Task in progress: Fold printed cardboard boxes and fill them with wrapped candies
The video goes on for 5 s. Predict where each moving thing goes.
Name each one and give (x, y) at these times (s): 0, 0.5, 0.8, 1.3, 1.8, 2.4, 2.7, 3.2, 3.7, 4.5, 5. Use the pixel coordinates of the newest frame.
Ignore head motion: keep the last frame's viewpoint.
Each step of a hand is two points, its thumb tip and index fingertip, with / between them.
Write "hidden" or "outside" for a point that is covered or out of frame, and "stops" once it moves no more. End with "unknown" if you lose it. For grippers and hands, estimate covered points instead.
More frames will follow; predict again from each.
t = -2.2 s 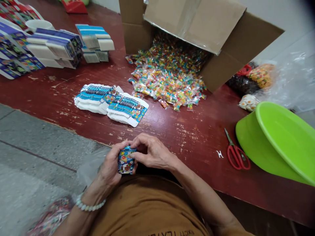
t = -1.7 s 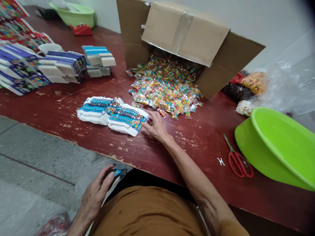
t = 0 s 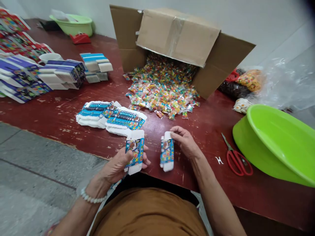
blue printed candy box: (134, 152) (141, 151) (141, 154) (127, 150) (144, 146) (141, 162) (139, 164) (137, 161) (136, 160) (114, 203) (135, 173)
blue printed candy box: hidden hidden hidden (157, 148) (161, 163) stops
left hand: (135, 151)/(147, 150) (149, 161)/(153, 151) (149, 161)/(152, 161) (134, 149)/(138, 147) (148, 151)/(142, 143) (140, 150)/(137, 147) (142, 151)/(135, 147) (134, 142)/(145, 150) (133, 141)/(145, 147) (111, 199)/(115, 186) (142, 170)/(142, 156)
right hand: (169, 133)/(171, 131) (142, 155)/(141, 145) (144, 149)/(144, 147) (159, 139)/(160, 140) (145, 142)/(142, 142) (144, 145)/(147, 146) (142, 147)/(143, 143) (138, 147)/(140, 149) (138, 148)/(136, 152) (166, 121)/(164, 119) (140, 146)/(141, 144)

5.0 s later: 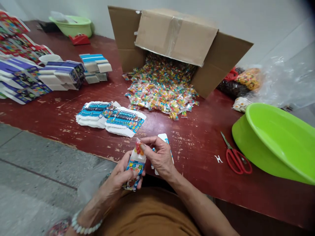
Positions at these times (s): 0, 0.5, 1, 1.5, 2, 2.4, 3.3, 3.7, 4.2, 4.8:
blue printed candy box: (134, 172) (132, 171) (131, 169) (131, 166) (132, 170) (130, 172) (125, 171) hidden hidden hidden
blue printed candy box: (157, 157) (157, 157) (157, 157) (157, 157) (157, 157) (157, 157) (157, 157) (160, 157) (158, 160) (140, 168)
left hand: (141, 169)/(142, 156) (136, 154)/(140, 149) (136, 152)/(136, 143) (135, 151)/(135, 143) (137, 154)/(138, 150) (126, 146)/(138, 147) (127, 151)/(132, 148) (92, 167)/(92, 162) (148, 157)/(149, 147) (147, 179)/(148, 170)
right hand: (139, 146)/(140, 144) (140, 159)/(138, 162) (136, 155)/(139, 154) (136, 157)/(136, 155) (134, 159)/(136, 150) (134, 158)/(133, 160) (129, 168)/(128, 156) (156, 158)/(161, 141) (158, 145)/(160, 138) (145, 161)/(147, 159)

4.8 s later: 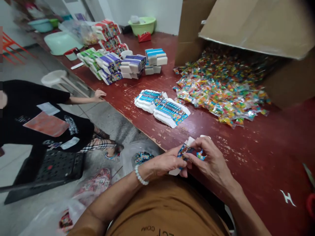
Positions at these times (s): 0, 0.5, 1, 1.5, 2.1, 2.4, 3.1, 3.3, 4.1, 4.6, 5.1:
blue printed candy box: (184, 155) (173, 156) (168, 157) (169, 157) (161, 164) (157, 156) (166, 155) (168, 161) (162, 155) (169, 155) (172, 154)
left hand: (188, 168)/(190, 160) (179, 175)/(180, 167) (171, 175)/(172, 168) (167, 174)/(179, 160) (172, 182)/(173, 177) (170, 161)/(168, 165) (165, 152)/(156, 138) (165, 149)/(163, 146) (163, 141)/(155, 133) (165, 137)/(173, 139) (168, 138)/(172, 135)
right hand: (187, 151)/(189, 150) (181, 159)/(182, 159) (171, 161)/(178, 165) (173, 174)/(168, 146) (161, 180)/(161, 146) (168, 156)/(173, 134) (169, 144)/(168, 137) (168, 144)/(164, 144) (163, 140)/(164, 136) (170, 141)/(170, 140) (171, 145)/(169, 147)

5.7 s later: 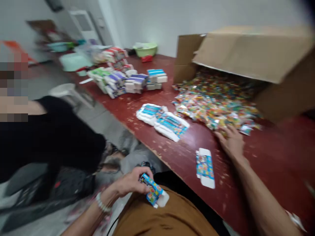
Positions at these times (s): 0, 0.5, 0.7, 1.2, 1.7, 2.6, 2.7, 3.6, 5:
blue printed candy box: (153, 191) (155, 171) (161, 169) (161, 169) (161, 167) (162, 169) (162, 168) hidden hidden
blue printed candy box: (205, 167) (205, 167) (205, 167) (205, 167) (205, 167) (205, 167) (205, 167) (200, 169) (179, 163)
wrapped candy: hidden hidden (171, 156) (164, 155) (165, 155) hidden hidden hidden hidden
left hand: (151, 194)/(152, 185) (161, 177)/(163, 166) (165, 176)/(167, 165) (160, 152)/(166, 149) (159, 148)/(167, 147) (160, 145)/(174, 147) (160, 145)/(175, 148) (160, 157)/(159, 150) (190, 166)/(186, 166)

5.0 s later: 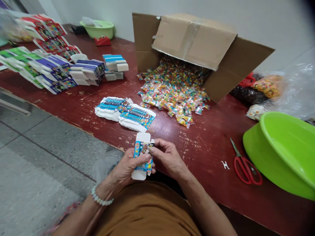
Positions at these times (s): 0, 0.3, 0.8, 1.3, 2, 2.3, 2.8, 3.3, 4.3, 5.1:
blue printed candy box: (143, 156) (149, 151) (146, 163) (144, 164) (145, 166) (136, 177) (130, 169) (141, 159) (137, 164) hidden
wrapped candy: hidden hidden hidden hidden hidden (185, 122) (156, 147) hidden hidden hidden
left hand: (154, 156)/(152, 156) (153, 154)/(141, 139) (148, 150)/(145, 150) (145, 145)/(153, 153) (146, 148)/(150, 148) (137, 171)/(136, 168) (132, 174)/(136, 163) (145, 164)/(146, 151) (133, 141)/(149, 144) (109, 160)/(109, 154)
right hand: (149, 148)/(148, 147) (152, 143)/(155, 136) (150, 145)/(153, 149) unknown

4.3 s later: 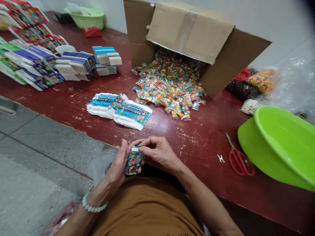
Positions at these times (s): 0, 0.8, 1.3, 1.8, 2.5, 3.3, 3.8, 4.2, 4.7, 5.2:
blue printed candy box: (143, 117) (142, 118) (139, 143) (135, 149) (141, 143) (136, 149) (138, 149) (146, 165) (123, 170) (146, 161)
wrapped candy: hidden hidden hidden hidden hidden hidden hidden (180, 113) (188, 118) hidden
left hand: (128, 138)/(145, 141) (104, 159)/(104, 153) (131, 145)/(139, 138) (147, 153)/(147, 152) (139, 141)/(136, 134) (137, 133)/(145, 141) (137, 134)/(145, 134) (145, 156)/(146, 151) (124, 175)/(127, 167) (146, 164)/(150, 152)
right hand: (138, 149)/(138, 151) (141, 118)/(149, 106) (149, 126)/(150, 123) (146, 140)/(142, 129) (143, 136)/(143, 133) (141, 136)/(141, 139) (140, 136)/(142, 139) (173, 117)/(173, 117) (191, 117)/(190, 116) (150, 152)/(145, 153)

